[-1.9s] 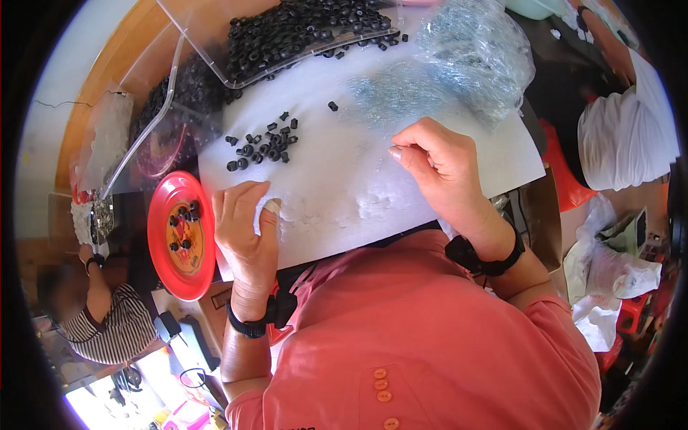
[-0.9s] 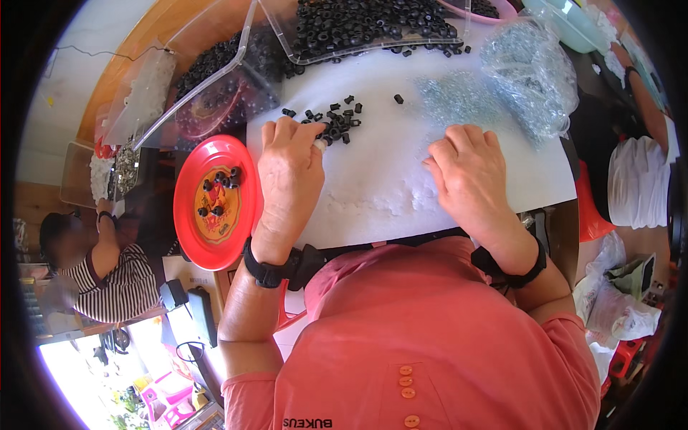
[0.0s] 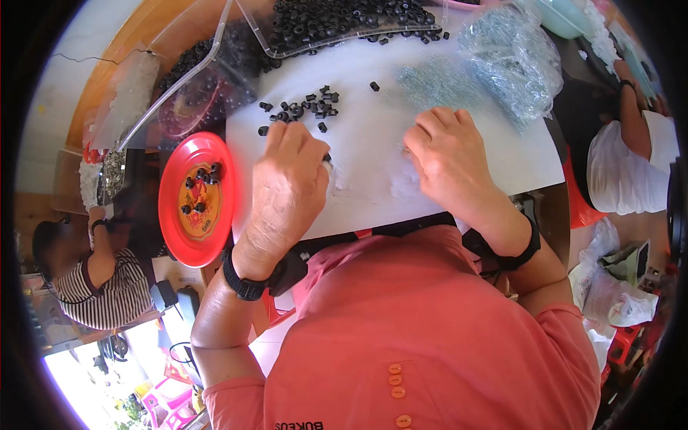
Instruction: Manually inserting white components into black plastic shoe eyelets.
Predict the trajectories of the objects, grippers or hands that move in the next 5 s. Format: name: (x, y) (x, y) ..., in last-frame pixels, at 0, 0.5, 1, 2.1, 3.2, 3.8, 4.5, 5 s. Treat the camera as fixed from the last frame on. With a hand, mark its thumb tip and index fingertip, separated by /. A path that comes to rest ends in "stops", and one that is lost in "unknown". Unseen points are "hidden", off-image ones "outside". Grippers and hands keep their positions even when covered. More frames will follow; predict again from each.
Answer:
round black plastic shell: (327, 158) (329, 164) (329, 163) (337, 168) (337, 169) (335, 168) (331, 169) (323, 170)
small black plastic insert: (374, 86) (374, 86) (374, 86) (374, 86) (374, 86) (372, 102) (371, 128) (321, 160)
left hand: (317, 161)/(321, 148) (318, 172)/(326, 156) (329, 174)/(335, 154) (340, 178)/(346, 162) (335, 174)/(341, 164) (333, 175)/(338, 160) (328, 172)/(334, 156) (321, 169)/(325, 160)
right hand: (417, 149)/(414, 147) (402, 158)/(400, 150) (416, 163)/(409, 153) (345, 165)/(343, 158) (368, 129)/(363, 124) (380, 100)/(373, 96) (385, 133)/(377, 128) (324, 160)/(329, 156)

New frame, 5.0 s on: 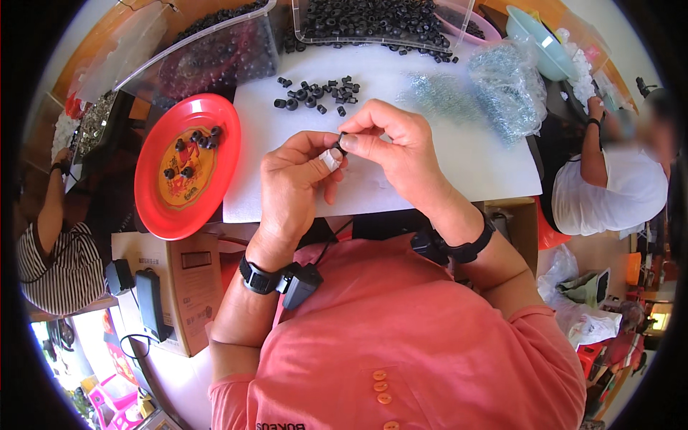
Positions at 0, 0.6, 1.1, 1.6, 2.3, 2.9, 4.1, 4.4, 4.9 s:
round black plastic shell: (339, 149) (341, 151) (342, 151) (344, 153) (346, 153) (337, 145) (341, 156) (352, 157) (351, 165)
small black plastic insert: (343, 138) (344, 142) (344, 143) (345, 143) hidden hidden hidden (354, 148) (358, 157)
left hand: (336, 149)/(338, 142) (336, 152)/(338, 145) (337, 155)/(339, 146) (342, 156)/(343, 150) (344, 157)/(346, 148) (336, 149)/(339, 143) (333, 150)/(340, 145) (341, 157)/(349, 158) (341, 164)/(351, 167)
right hand: (345, 139)/(349, 136) (350, 148)/(346, 144) (354, 155)/(353, 147) (351, 150)/(359, 141) (356, 145)/(367, 141) (347, 146)/(352, 138) (341, 164)/(352, 152) (351, 162)/(366, 148) (343, 173)/(357, 155)

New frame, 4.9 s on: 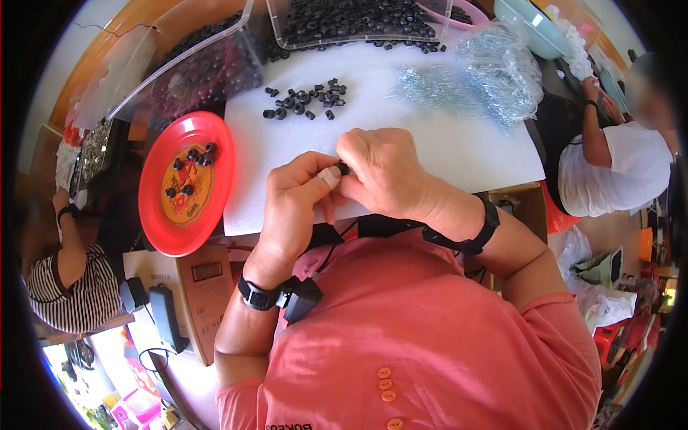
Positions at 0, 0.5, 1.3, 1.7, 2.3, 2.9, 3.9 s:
round black plastic shell: (343, 169) (351, 172) (361, 168) (366, 166) (365, 162) (334, 169) (190, 179)
left hand: (334, 168)/(344, 170) (334, 179)/(340, 165) (344, 187)/(360, 168) (354, 178)/(362, 167) (355, 170)/(363, 158) (329, 178)/(327, 171) (334, 138)/(331, 129)
right hand: (337, 177)/(348, 158) (353, 178)/(361, 161) (371, 165)/(373, 159) (375, 167)/(372, 163) (377, 160)/(377, 158) (409, 127)/(410, 121) (384, 151)/(384, 147)

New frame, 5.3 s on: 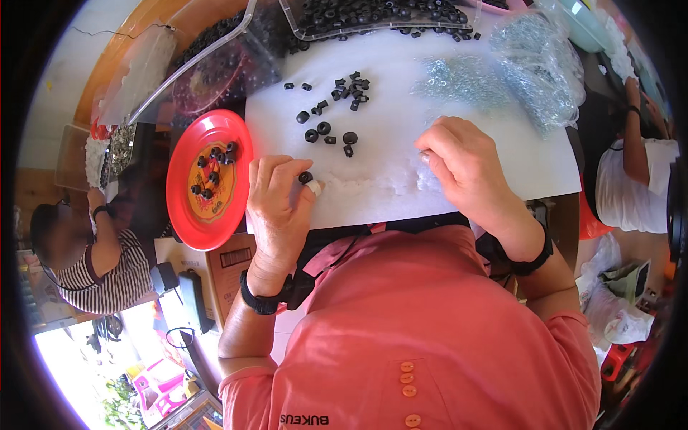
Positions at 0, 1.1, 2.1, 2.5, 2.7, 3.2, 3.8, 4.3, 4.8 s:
round black plastic shell: (305, 177) (348, 169) (359, 174) (351, 166) (350, 166) (351, 166) (349, 176) (306, 174) (304, 176)
small black plastic insert: (330, 140) (330, 140) (330, 140) (330, 140) (330, 140) (330, 140) (330, 140) (332, 139) (388, 126)
left hand: (307, 186)/(304, 164) (340, 175)/(349, 160) (360, 187)/(361, 169) (351, 175)/(353, 156) (344, 170)/(351, 154) (334, 165)/(349, 152) (341, 178)/(347, 163) (298, 179)/(306, 164) (296, 183)/(309, 163)
right hand: (433, 151)/(430, 148) (362, 165)/(361, 159) (376, 168)/(379, 160) (375, 174)/(375, 165) (374, 178)/(376, 170) (365, 178)/(368, 174) (361, 177)/(364, 166) (349, 127)/(345, 121) (402, 125)/(396, 118)

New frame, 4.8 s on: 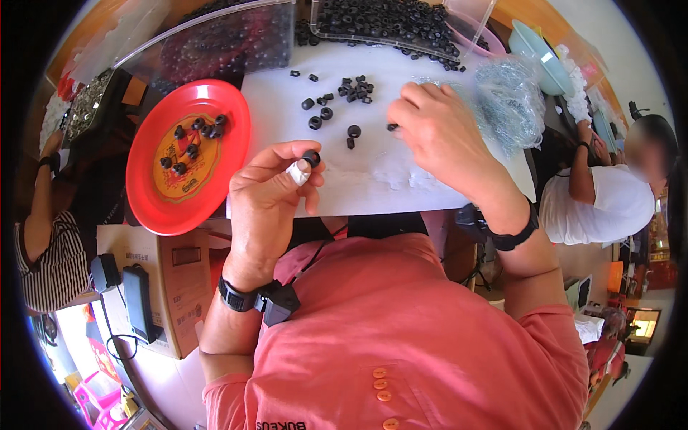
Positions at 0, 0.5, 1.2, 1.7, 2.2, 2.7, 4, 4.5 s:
round black plastic shell: (311, 158) (331, 161) (352, 160) (353, 160) (356, 156) (350, 157) (356, 159) (358, 159)
small black plastic insert: (392, 127) hidden hidden hidden (398, 144) (393, 142) (363, 143) hidden
left hand: (304, 163)/(315, 146) (324, 161)/(332, 145) (348, 163)/(353, 151) (346, 165)/(353, 151) (349, 159)/(357, 144) (343, 162)/(350, 147) (350, 162)/(354, 150) (352, 163)/(355, 150)
right hand: (402, 129)/(398, 122) (383, 166)/(386, 161) (375, 157)/(373, 150) (378, 167)/(368, 147) (408, 144)/(411, 142) (402, 150)/(402, 147) (372, 145)/(376, 141) (369, 140)/(376, 140)

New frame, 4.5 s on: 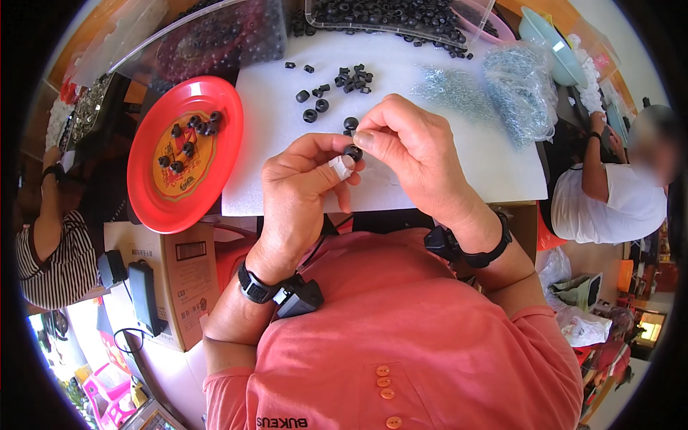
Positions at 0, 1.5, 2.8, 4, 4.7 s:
round black plastic shell: (353, 153) (348, 153) (343, 152) (366, 174) hidden
left hand: (346, 158)/(350, 143) (342, 156)/(344, 145) (332, 147)/(338, 140) (346, 179)/(362, 164) (367, 177)/(387, 165)
right hand: (363, 133)/(371, 133) (367, 152)/(370, 147) (350, 166)/(362, 157) (370, 178)/(376, 166) (392, 174)/(389, 167)

